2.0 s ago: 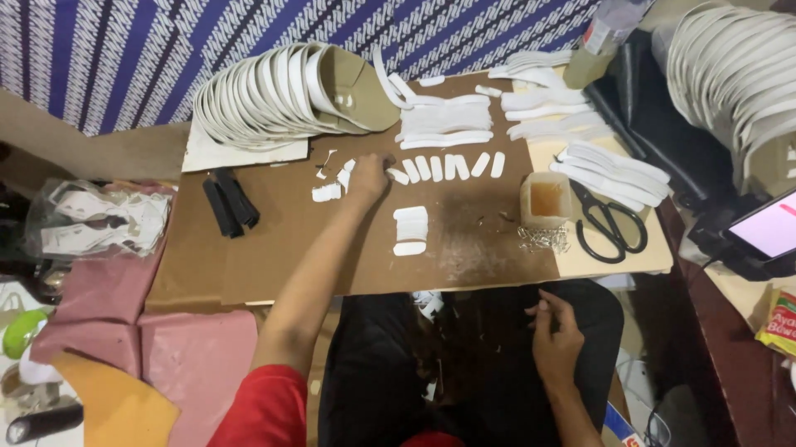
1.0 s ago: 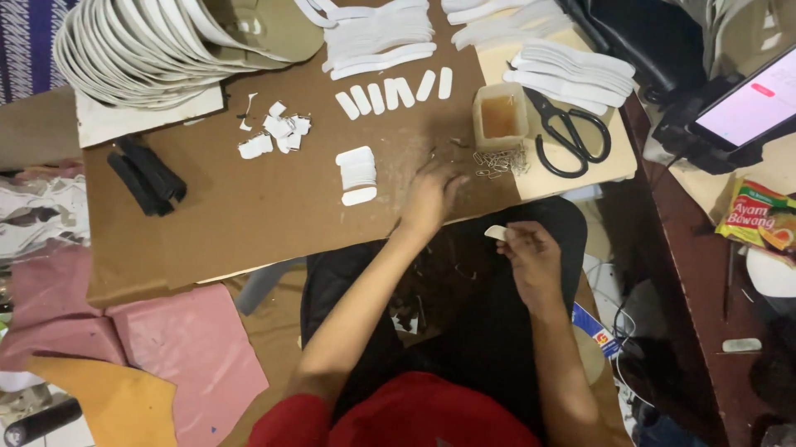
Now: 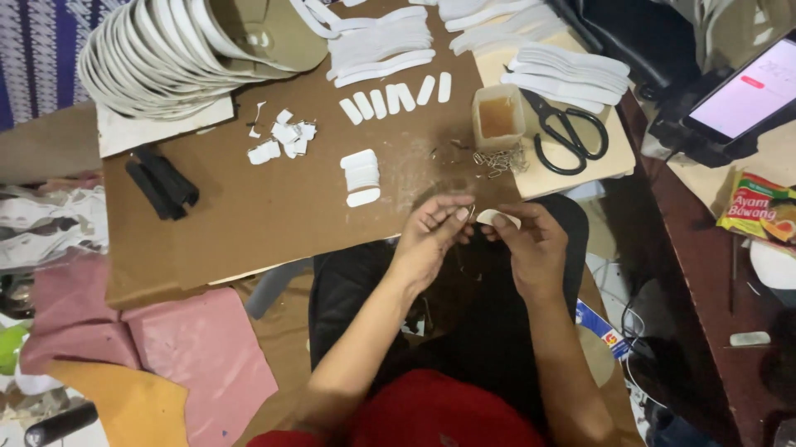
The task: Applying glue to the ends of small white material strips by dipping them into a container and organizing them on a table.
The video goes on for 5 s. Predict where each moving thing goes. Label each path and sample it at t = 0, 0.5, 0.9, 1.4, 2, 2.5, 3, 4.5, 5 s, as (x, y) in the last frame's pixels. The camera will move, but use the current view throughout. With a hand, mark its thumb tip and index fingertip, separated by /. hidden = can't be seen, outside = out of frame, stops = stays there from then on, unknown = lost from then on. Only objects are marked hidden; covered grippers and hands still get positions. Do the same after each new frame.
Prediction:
small white rounded strip: (496, 219) (471, 233) (465, 237) (463, 245) (466, 254) (458, 253) (443, 254) (453, 267) (454, 282)
small metal wire loop: (471, 214) (454, 230) (451, 233) (448, 234) (446, 252) (458, 253) (448, 257) hidden hidden
left hand: (466, 213)/(469, 198) (446, 228)/(448, 214) (439, 233)/(452, 223) (447, 240)/(447, 227) (443, 252)/(444, 247) (431, 244)/(446, 244) (472, 270)/(452, 240) (457, 282)/(452, 267) (453, 285)/(447, 276)
right hand: (495, 217)/(505, 210) (467, 230)/(475, 222) (462, 232)/(467, 226) (450, 241)/(454, 234) (438, 264)/(447, 232) (450, 260)/(452, 233) (456, 253)/(445, 236) (461, 284)/(477, 236) (462, 290)/(467, 253)

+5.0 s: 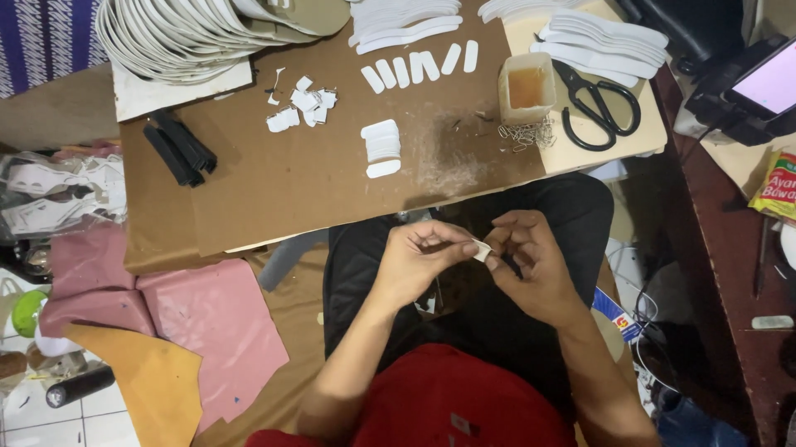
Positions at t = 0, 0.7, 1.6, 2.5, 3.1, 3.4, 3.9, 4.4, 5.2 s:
small white rounded strip: (480, 250) (483, 244) (477, 251) (474, 247) (469, 244) (458, 245) (450, 233) (466, 237) (466, 241)
left hand: (481, 251)/(475, 242) (487, 254)/(479, 242) (477, 262)/(474, 242) (473, 253)/(470, 249) (463, 243)/(463, 241) (475, 252)/(474, 243) (461, 230)/(462, 234) (478, 247)/(477, 234) (486, 255)/(473, 242)
right hand: (487, 259)/(494, 221) (479, 256)/(491, 218) (483, 254)/(492, 223) (476, 254)/(488, 229) (481, 247)/(499, 214) (478, 251)/(496, 221) (477, 251)/(509, 212) (488, 241)/(507, 217) (486, 248)/(501, 223)

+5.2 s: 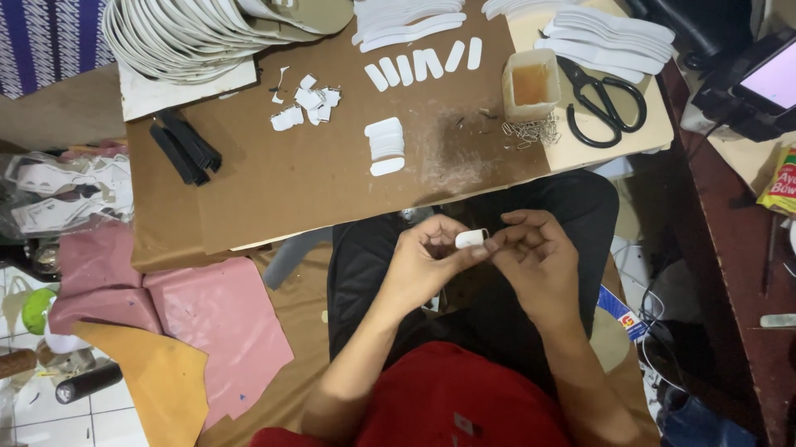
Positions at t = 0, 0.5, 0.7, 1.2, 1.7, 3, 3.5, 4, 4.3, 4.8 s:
small white rounded strip: (470, 238) (482, 231) (475, 235) (464, 241) (459, 233) (474, 241) (466, 237) (469, 223) (473, 221) (453, 217)
left hand: (490, 253)/(476, 240) (436, 254)/(452, 194) (457, 233)/(466, 215) (477, 241)/(472, 240) (470, 230)/(471, 239) (472, 249)/(467, 240) (458, 232)/(460, 227) (470, 231)/(467, 228) (470, 223)/(468, 220) (453, 216)/(453, 212)
right hand: (490, 245)/(505, 220) (502, 236)/(517, 215) (495, 241)/(513, 218) (485, 248)/(507, 235) (481, 244)/(500, 230) (484, 240)/(497, 208) (477, 241)/(507, 206) (481, 229)/(494, 195) (482, 220)/(494, 197) (467, 223)/(491, 189)

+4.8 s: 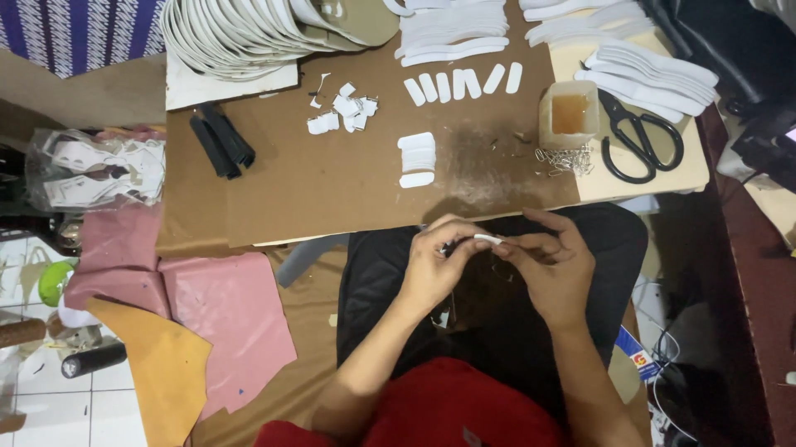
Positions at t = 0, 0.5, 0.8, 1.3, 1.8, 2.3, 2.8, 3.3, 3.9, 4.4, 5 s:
small white rounded strip: (488, 238) (468, 217) hidden hidden hidden hidden hidden hidden hidden hidden hidden
small white rounded strip: (414, 92) (414, 92) (414, 92) (414, 92) (388, 81) (495, 199) (583, 221) (588, 231) (578, 233) (535, 236) (531, 251)
small metal wire loop: hidden hidden hidden hidden hidden hidden hidden hidden hidden (503, 230) (509, 247)
left hand: (489, 238)/(491, 234) (459, 224)/(459, 214) (351, 131)/(358, 131) (405, 82)/(403, 73) (382, 82)/(376, 75) (487, 203)/(488, 196) (510, 187)/(509, 186) (543, 162)/(537, 152) (511, 153)/(511, 152) (499, 228)/(499, 217) (504, 245)/(505, 230)
right hand: (501, 246)/(527, 215) (478, 215)/(497, 193) (477, 182)/(486, 168) (501, 206)/(504, 197) (511, 218)/(511, 210) (489, 199)/(498, 183) (585, 222)/(594, 210) (590, 229)/(596, 223) (580, 230)/(588, 220) (531, 230)/(541, 218) (517, 245)/(525, 237)

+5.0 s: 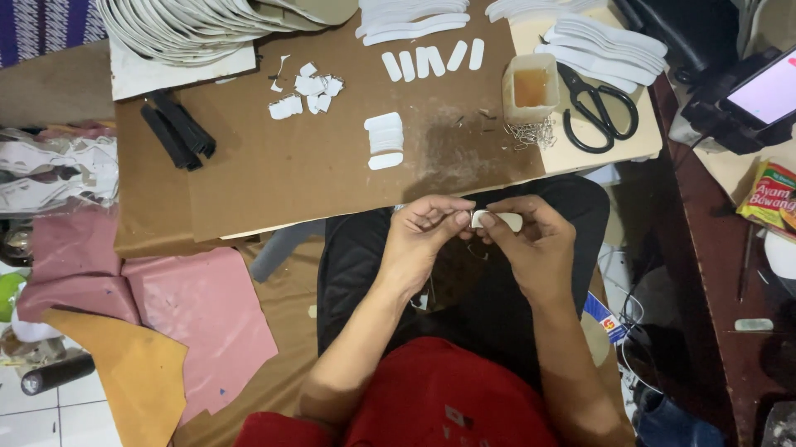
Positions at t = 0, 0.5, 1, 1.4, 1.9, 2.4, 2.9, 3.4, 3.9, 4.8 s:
small white rounded strip: (496, 221) (500, 221) (490, 228) (489, 230) (479, 226) (470, 228) (475, 226) (474, 231) (481, 242) (486, 236)
left hand: (470, 216)/(471, 203) (475, 221)/(475, 205) (474, 224)/(470, 211) (468, 223)/(470, 212) (475, 228)/(474, 217) (498, 259)/(478, 216) (484, 241)/(477, 216) (472, 239)/(471, 228) (476, 250)/(477, 239) (473, 253)/(460, 213)
right hand: (482, 215)/(490, 208) (482, 215)/(491, 208) (464, 244)/(483, 202) (473, 242)/(488, 208) (470, 238)/(485, 205) (475, 231)/(472, 210) (479, 231)/(487, 202) (485, 233)/(501, 207) (480, 253)/(490, 214) (488, 242)/(518, 202)

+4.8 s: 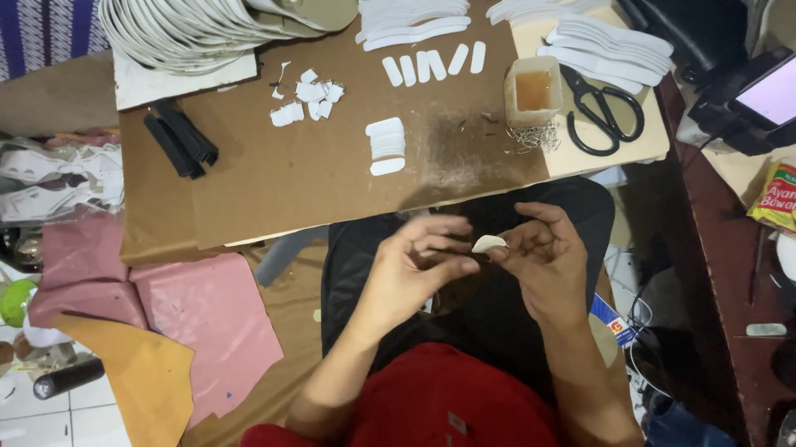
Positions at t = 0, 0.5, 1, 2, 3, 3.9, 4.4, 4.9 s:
small white rounded strip: (489, 243) (478, 259) (475, 263) (471, 231) (468, 164) (468, 201) (474, 210) (477, 209)
left hand: (475, 264)/(462, 222) (478, 267)/(477, 251) (464, 263)/(467, 257) (478, 243)/(474, 220) (460, 170)/(457, 160) (457, 205)/(460, 191) (465, 213)/(463, 200) (467, 216)/(467, 203)
right hand: (492, 250)/(521, 209) (482, 271)/(506, 216) (477, 270)/(490, 233) (473, 240)/(487, 211) (485, 170)/(507, 160) (472, 211)/(500, 174) (471, 226)/(497, 168) (473, 222)/(497, 173)

